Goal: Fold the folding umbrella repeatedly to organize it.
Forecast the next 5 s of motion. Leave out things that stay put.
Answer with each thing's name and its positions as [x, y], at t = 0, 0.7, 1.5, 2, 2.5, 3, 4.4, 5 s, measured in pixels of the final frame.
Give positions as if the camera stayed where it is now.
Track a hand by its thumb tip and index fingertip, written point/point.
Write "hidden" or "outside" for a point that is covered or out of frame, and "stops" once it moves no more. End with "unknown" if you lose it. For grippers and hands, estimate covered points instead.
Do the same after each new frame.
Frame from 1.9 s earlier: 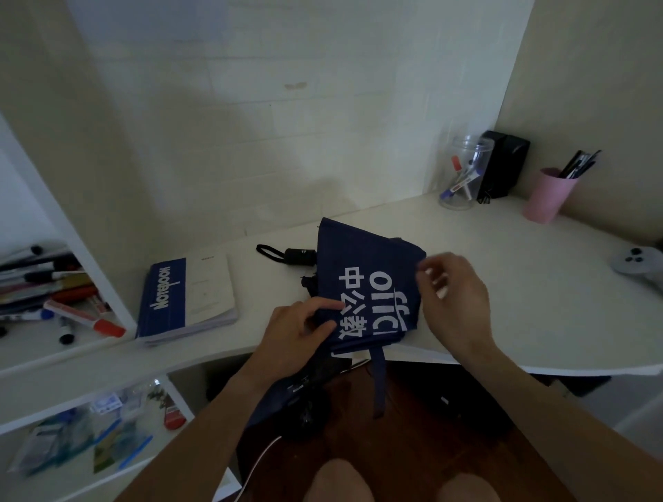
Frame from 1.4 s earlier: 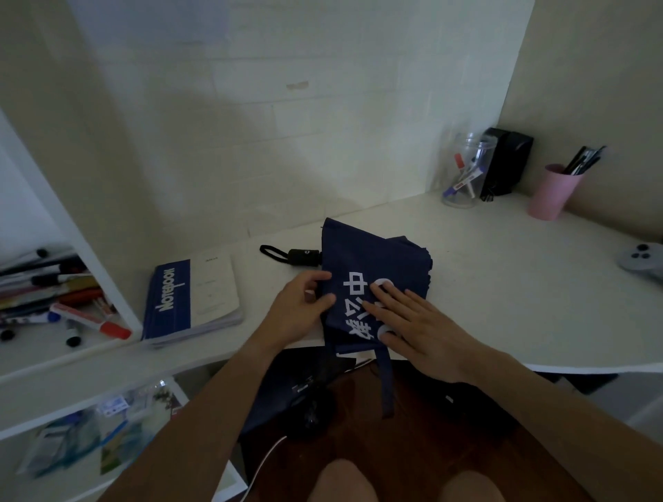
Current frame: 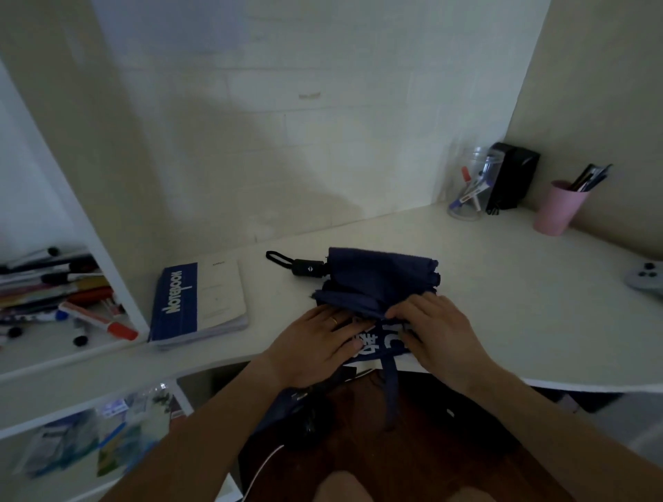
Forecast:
navy blue folding umbrella: [373, 290] [379, 287] [383, 287] [380, 281] [379, 272] [378, 295] stops
left hand: [358, 338]/[369, 315] [336, 296]/[315, 268] [359, 260]/[331, 257] [346, 300]/[326, 286] [367, 320]/[372, 316] [323, 282]/[302, 269] [359, 301]/[358, 312] [347, 300]/[352, 322]
right hand: [407, 336]/[393, 320] [406, 334]/[421, 310] [420, 318]/[430, 293] [402, 330]/[393, 314] [412, 222]/[419, 227] [406, 340]/[415, 320] [430, 304]/[416, 323] [415, 313]/[432, 317]

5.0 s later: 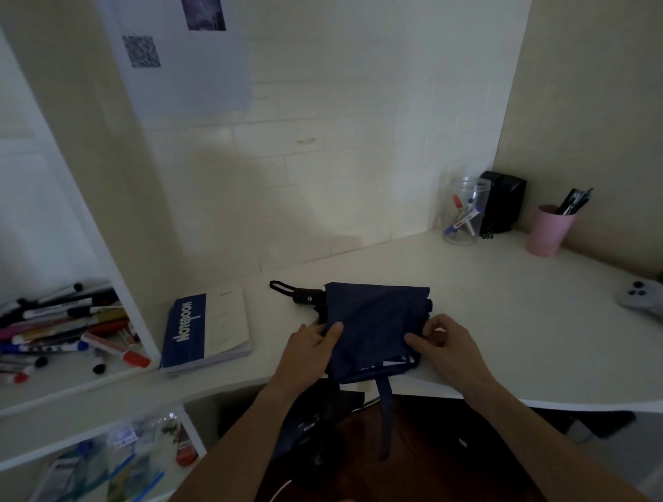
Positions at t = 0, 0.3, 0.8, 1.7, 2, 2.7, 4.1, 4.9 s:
navy blue folding umbrella: [373, 323] [372, 324] [373, 324] [372, 316] [372, 316] [372, 311] [373, 308] [375, 305]
left hand: [342, 325]/[348, 346] [334, 336]/[327, 358] [355, 363]/[367, 334] [356, 353]/[366, 325] [354, 355]/[366, 326] [354, 354]/[366, 326] [357, 266]/[356, 265] [374, 311]/[379, 333]
right hand: [406, 336]/[423, 340] [404, 360]/[401, 310] [412, 358]/[407, 338] [398, 356]/[388, 322] [387, 273]/[390, 277] [379, 279]/[383, 268] [388, 353]/[372, 351] [385, 360]/[375, 354]

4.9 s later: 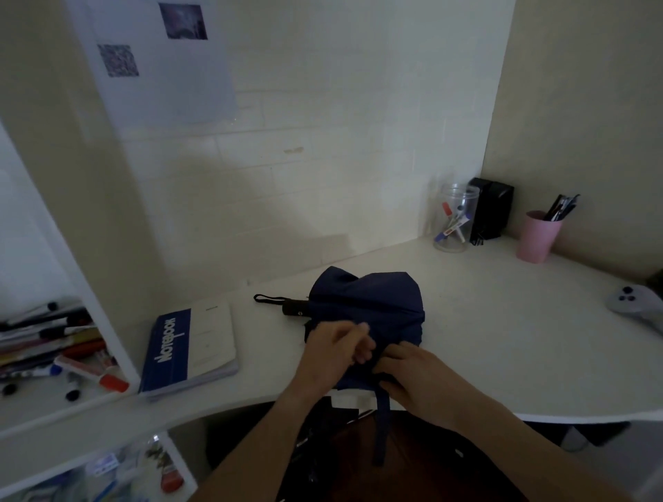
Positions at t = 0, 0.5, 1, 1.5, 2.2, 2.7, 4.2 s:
navy blue folding umbrella: [366, 319] [364, 324] [365, 337] [364, 330] [363, 331] [363, 320] [361, 334]
left hand: [365, 326]/[370, 349] [330, 316]/[310, 299] [342, 315]/[342, 323] [336, 313]/[342, 321] [327, 316]/[332, 318] [338, 316]/[333, 304] [333, 344]/[316, 369]
right hand: [378, 377]/[368, 371] [397, 282]/[403, 286] [398, 345]/[397, 343] [394, 314]/[392, 318] [395, 339]/[393, 315] [395, 318]/[393, 292] [397, 332]/[426, 363]

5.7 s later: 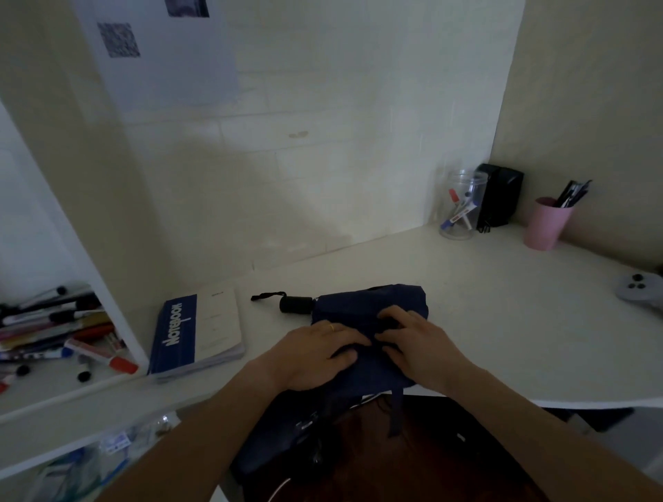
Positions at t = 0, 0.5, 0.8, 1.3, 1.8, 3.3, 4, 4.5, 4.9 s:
navy blue folding umbrella: [368, 326] [369, 330] [369, 319] [363, 327] [366, 334] [374, 333] [370, 334] [371, 331] [379, 338]
left hand: [354, 348]/[369, 336] [356, 361]/[370, 337] [358, 361]/[371, 336] [357, 359]/[368, 339] [349, 330]/[321, 313] [362, 320]/[356, 302] [357, 334]/[360, 319] [363, 354]/[386, 337] [364, 330]/[372, 313]
right hand: [385, 346]/[379, 340] [367, 291]/[370, 290] [361, 246]/[364, 255] [387, 350]/[364, 331] [397, 366]/[383, 341] [428, 363]/[425, 363] [392, 344]/[377, 336] [388, 323]/[383, 300] [402, 317]/[396, 309]

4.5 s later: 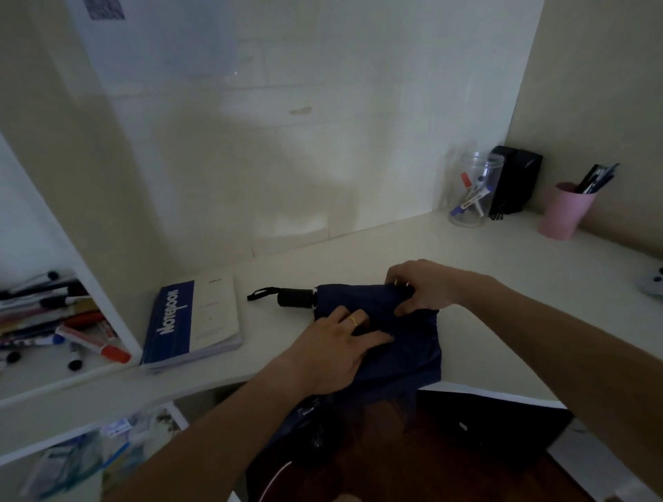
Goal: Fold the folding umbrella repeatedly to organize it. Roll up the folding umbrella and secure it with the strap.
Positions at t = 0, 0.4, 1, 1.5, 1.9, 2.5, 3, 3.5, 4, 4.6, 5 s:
navy blue folding umbrella: [375, 323] [383, 330] [390, 329] [396, 329] [401, 334] [415, 334] [414, 336] [418, 332] [430, 341] [421, 285] [454, 317]
left hand: [367, 347]/[391, 329] [368, 322]/[377, 304] [377, 332]/[375, 307] [377, 330]/[382, 309] [401, 335]/[395, 320] [414, 346]/[403, 323] [426, 346]/[411, 327] [419, 349]/[421, 315] [407, 361]/[433, 333] [451, 278]/[426, 271] [482, 225]/[466, 219]
right hand: [394, 314]/[389, 290] [409, 309]/[403, 300] [421, 318]/[402, 296] [433, 323]/[425, 311] [445, 338]/[441, 322] [477, 414]/[461, 392] [448, 311]/[440, 308] [455, 333]/[451, 323] [455, 339]/[439, 316] [453, 309]/[476, 258] [489, 362]/[488, 326]

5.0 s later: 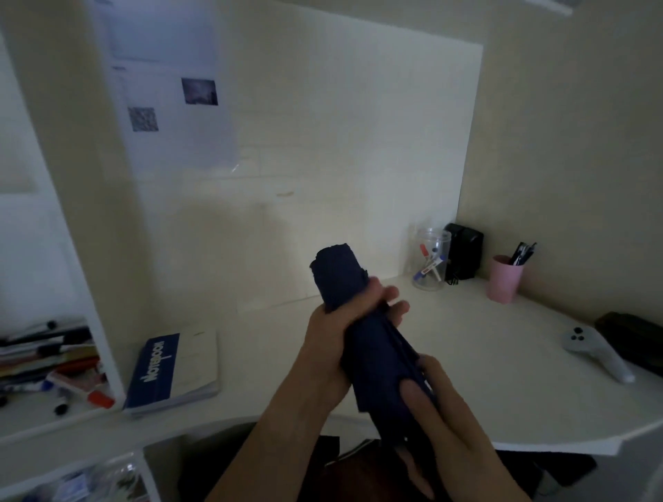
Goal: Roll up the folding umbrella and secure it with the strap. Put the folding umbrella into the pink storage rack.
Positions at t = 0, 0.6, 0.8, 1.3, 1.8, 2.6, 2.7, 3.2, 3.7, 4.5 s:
navy blue folding umbrella: [373, 352] [384, 354] [383, 359] [382, 359] [398, 320] outside outside outside outside outside
left hand: [386, 290]/[383, 285] [375, 253]/[377, 249] [358, 233]/[352, 271] [391, 265]/[382, 300] [448, 307]/[440, 315] outside outside outside outside outside
right hand: [397, 385]/[393, 358] [440, 437]/[422, 406] [424, 399]/[419, 377] [408, 393]/[395, 401] [455, 369]/[425, 417] outside outside outside outside outside

